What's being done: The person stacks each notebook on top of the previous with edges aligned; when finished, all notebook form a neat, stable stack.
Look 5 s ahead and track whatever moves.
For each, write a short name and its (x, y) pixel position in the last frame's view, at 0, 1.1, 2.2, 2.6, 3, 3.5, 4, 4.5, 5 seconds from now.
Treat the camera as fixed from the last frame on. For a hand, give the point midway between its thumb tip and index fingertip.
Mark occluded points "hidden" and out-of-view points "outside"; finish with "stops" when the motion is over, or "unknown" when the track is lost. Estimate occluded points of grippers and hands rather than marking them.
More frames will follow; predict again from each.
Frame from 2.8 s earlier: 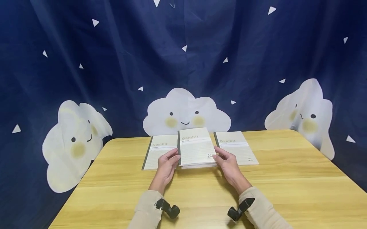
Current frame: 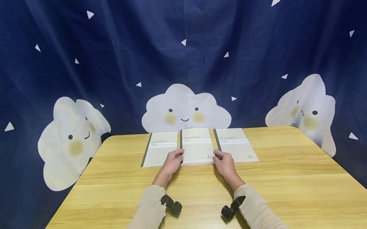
left hand: (182, 153) (188, 146) (227, 147) (230, 150) (229, 150) (226, 149) (224, 150) stops
right hand: (213, 154) (222, 149) (248, 146) (252, 147) (255, 148) stops

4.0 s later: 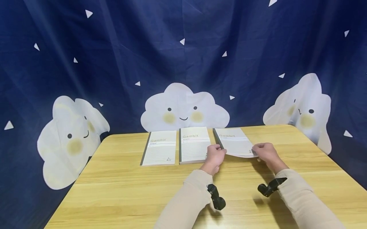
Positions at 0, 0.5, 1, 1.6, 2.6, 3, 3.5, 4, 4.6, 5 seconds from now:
white Gambit notebook: (235, 142) (235, 142) (235, 141) (230, 138) (203, 138) (197, 139) stops
left hand: (223, 148) (222, 149) (220, 148) (214, 146) (187, 148) (180, 151) (179, 153) stops
right hand: (254, 149) (253, 148) (253, 148) (248, 145) (221, 145) (213, 146) (212, 150) stops

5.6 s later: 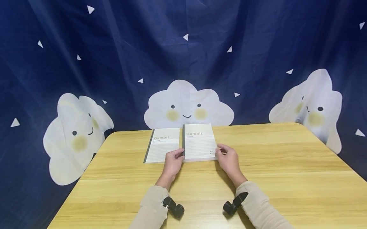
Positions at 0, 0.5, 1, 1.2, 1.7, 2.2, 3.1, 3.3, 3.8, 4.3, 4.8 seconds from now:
white Gambit notebook: (163, 145) (163, 145) (163, 145) (163, 145) (164, 145) (163, 145) (158, 148) (157, 148) stops
left hand: (183, 154) (170, 147) (147, 145) (144, 146) (144, 148) (143, 149) (137, 153) stops
right hand: (217, 147) (197, 144) (177, 146) (171, 147) (168, 150) (168, 151) (168, 153) (168, 153) (166, 154) stops

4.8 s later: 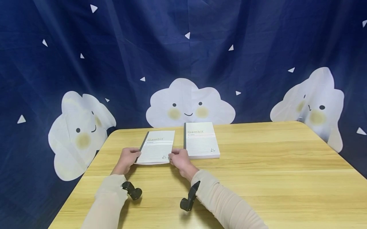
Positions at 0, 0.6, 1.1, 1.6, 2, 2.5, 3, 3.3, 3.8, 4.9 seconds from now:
white Gambit notebook: (157, 147) (155, 147) (158, 143) (168, 138) (180, 136) (195, 135) (201, 136) (201, 137) (201, 138) hidden
left hand: (138, 152) (137, 152) (139, 148) (151, 144) (164, 143) (178, 142) (185, 143) stops
right hand: (168, 154) (168, 153) (170, 149) (181, 144) (194, 141) (209, 141) (215, 143) stops

